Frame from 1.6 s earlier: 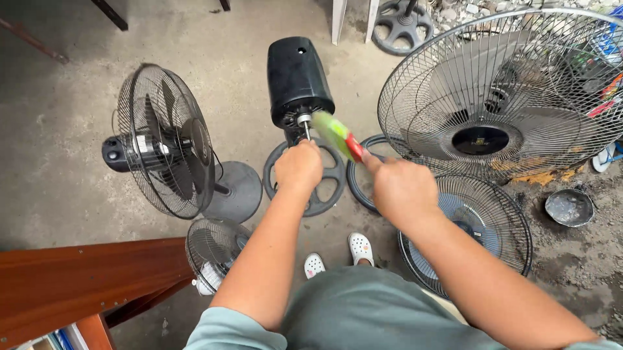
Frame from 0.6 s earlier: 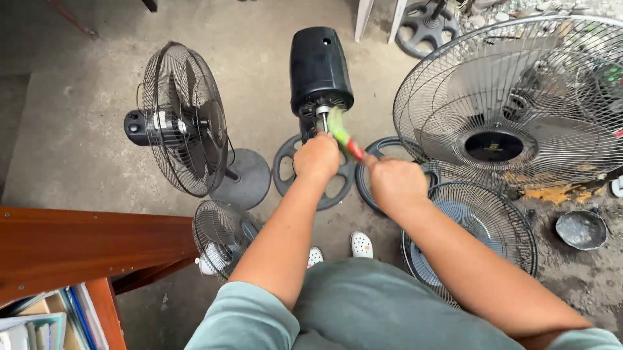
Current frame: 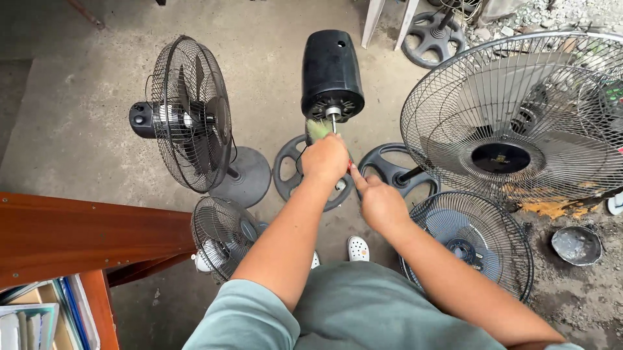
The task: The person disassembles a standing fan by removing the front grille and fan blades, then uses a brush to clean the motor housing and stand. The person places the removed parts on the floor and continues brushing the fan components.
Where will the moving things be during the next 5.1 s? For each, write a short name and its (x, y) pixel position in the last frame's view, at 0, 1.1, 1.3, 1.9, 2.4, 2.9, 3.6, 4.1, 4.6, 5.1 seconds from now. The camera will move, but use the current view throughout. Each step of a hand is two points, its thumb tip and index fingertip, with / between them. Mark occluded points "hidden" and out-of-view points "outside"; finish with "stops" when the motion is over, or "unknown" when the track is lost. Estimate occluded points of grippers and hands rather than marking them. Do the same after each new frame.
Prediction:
red-handled paintbrush with green bristles: (341, 156) (335, 180) (330, 187) (324, 124) (329, 139) (331, 131) (324, 132) (336, 148) (387, 154) (364, 139)
black standing fan without grille or blades: (331, 77) (318, 75) stops
left hand: (337, 137)/(334, 148) (306, 184)/(298, 170) (330, 201)/(326, 169) (302, 196)/(290, 165) (287, 199)/(279, 173) (290, 198)/(282, 172) (301, 196)/(295, 172) (301, 199)/(297, 174) (303, 198)/(297, 177) (311, 197)/(303, 176)
right hand: (369, 200)/(355, 167) (358, 208)/(354, 194) (347, 208)/(348, 197) (326, 155)/(340, 152) (329, 154)/(342, 153) (332, 159)/(342, 157) (322, 161)/(331, 156) (340, 154)/(352, 150) (384, 155)/(396, 153) (370, 166)/(380, 159)

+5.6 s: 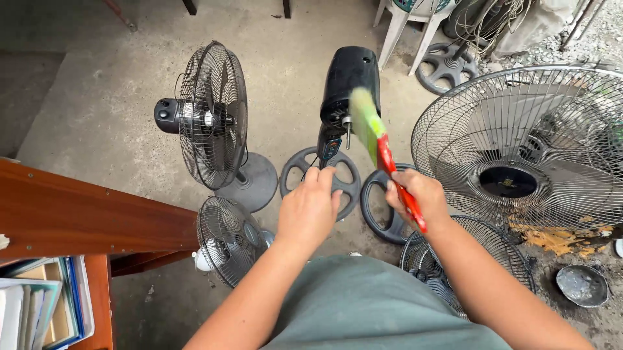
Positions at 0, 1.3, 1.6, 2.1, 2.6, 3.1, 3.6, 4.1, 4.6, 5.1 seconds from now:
red-handled paintbrush with green bristles: (384, 153) (452, 138) (473, 177) (458, 198) (441, 206) (425, 197) (399, 195) (371, 195) (332, 174) (302, 147)
black standing fan without grille or blades: (349, 86) (338, 93) (338, 87) (313, 109) (327, 102) (343, 107) (337, 107) (350, 111) (340, 116) (331, 107)
left hand: (338, 195)/(330, 174) (335, 130)/(333, 142) (335, 121)/(342, 132) (301, 139)/(307, 149) (322, 136)/(321, 147) (337, 155)/(333, 160) (328, 164)/(322, 173) (374, 203)/(364, 179) (340, 181)/(324, 171) (300, 151)/(293, 139)
right hand: (387, 184)/(395, 176) (457, 150)/(472, 150) (480, 184)/(492, 183) (465, 207)/(473, 204) (445, 215)/(453, 210) (430, 215)/(438, 209) (403, 211)/(406, 204) (378, 212)/(375, 192) (323, 159)/(320, 147) (315, 155)/(316, 140)

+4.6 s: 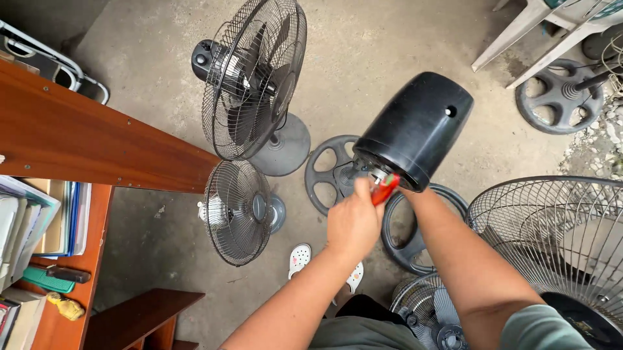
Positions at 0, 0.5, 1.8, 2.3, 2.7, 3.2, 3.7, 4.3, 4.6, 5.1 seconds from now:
red-handled paintbrush with green bristles: (379, 194) (356, 155) (317, 131) (308, 134) (327, 114) (328, 108) (335, 175) (377, 163) (493, 128) (479, 86)
black standing fan without grille or blades: (414, 131) (408, 118) (375, 171) (368, 179) (387, 160) (398, 129) (368, 90) (368, 90) (369, 98) (371, 99)
left hand: (385, 206)/(371, 188) (352, 158)/(349, 143) (328, 122)/(327, 118) (329, 131)/(328, 134) (342, 102)/(343, 74) (346, 102)/(342, 101) (344, 184)/(349, 167) (380, 185)/(389, 148) (339, 84)/(348, 51) (352, 115)/(370, 47)
right hand: (376, 163)/(379, 148) (369, 156)/(376, 140) (355, 177)/(363, 158) (351, 190)/(348, 167) (359, 164)/(364, 146) (371, 141)/(382, 129) (347, 193)/(365, 158) (359, 173)/(380, 139) (515, 82)/(494, 110) (448, 77)/(459, 77)

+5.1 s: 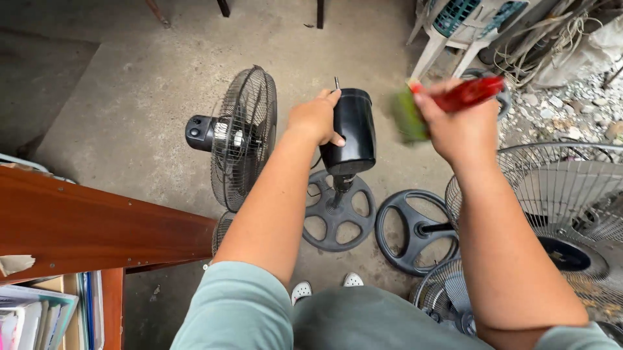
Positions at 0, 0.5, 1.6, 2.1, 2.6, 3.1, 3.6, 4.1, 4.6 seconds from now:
red-handled paintbrush with green bristles: (438, 104) (410, 100) (316, 199) (401, 214) (369, 199) (424, 203) (383, 203) (373, 212) (377, 208)
black standing fan without grille or blades: (349, 131) (351, 133) (361, 138) (359, 138) (362, 123) (360, 128) (355, 125) stops
left hand: (337, 148)/(334, 90) (341, 146)/(339, 85) (333, 113)/(355, 97) (367, 136)/(341, 94) (371, 123)/(348, 76) (371, 126)/(346, 82) (366, 126)/(341, 84) stops
right hand: (413, 102)/(420, 101) (409, 98)/(412, 97) (307, 223)/(312, 216) (388, 223)/(393, 223) (360, 213)/(370, 205) (394, 200)/(410, 184) (381, 207)/(393, 187) (373, 210)/(383, 191) (367, 209)/(377, 188)

